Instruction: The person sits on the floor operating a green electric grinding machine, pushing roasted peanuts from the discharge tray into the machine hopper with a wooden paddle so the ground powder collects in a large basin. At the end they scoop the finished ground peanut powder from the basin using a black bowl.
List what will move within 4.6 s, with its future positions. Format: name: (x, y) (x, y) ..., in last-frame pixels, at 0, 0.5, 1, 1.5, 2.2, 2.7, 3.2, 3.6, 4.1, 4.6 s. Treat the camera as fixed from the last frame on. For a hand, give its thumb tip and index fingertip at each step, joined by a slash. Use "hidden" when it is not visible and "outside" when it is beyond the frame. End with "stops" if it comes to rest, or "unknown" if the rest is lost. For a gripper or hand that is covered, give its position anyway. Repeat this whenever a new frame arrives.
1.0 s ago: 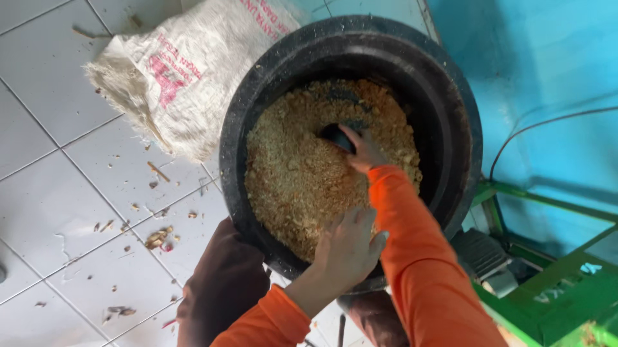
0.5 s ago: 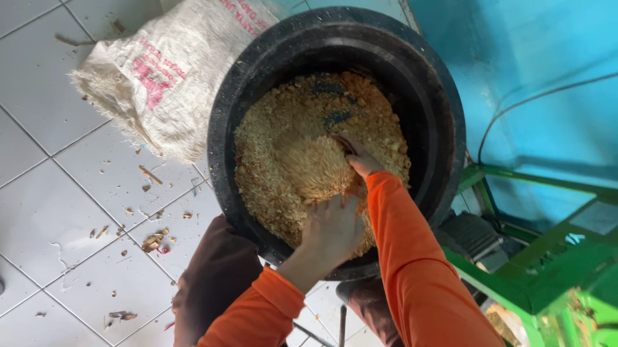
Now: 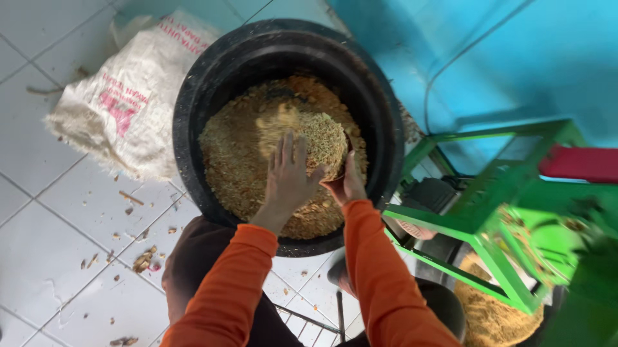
small black bowl: (322, 149) (367, 199) (390, 250) outside outside outside outside outside outside outside
left hand: (337, 156)/(307, 116) (398, 211)/(365, 143) (459, 250)/(422, 177) outside/(466, 281) outside outside outside outside/(579, 321) outside (442, 284)/(460, 268)
right hand: (353, 136)/(327, 131) (414, 194)/(373, 173) (459, 257)/(406, 221) outside/(495, 341) outside outside outside outside outside outside

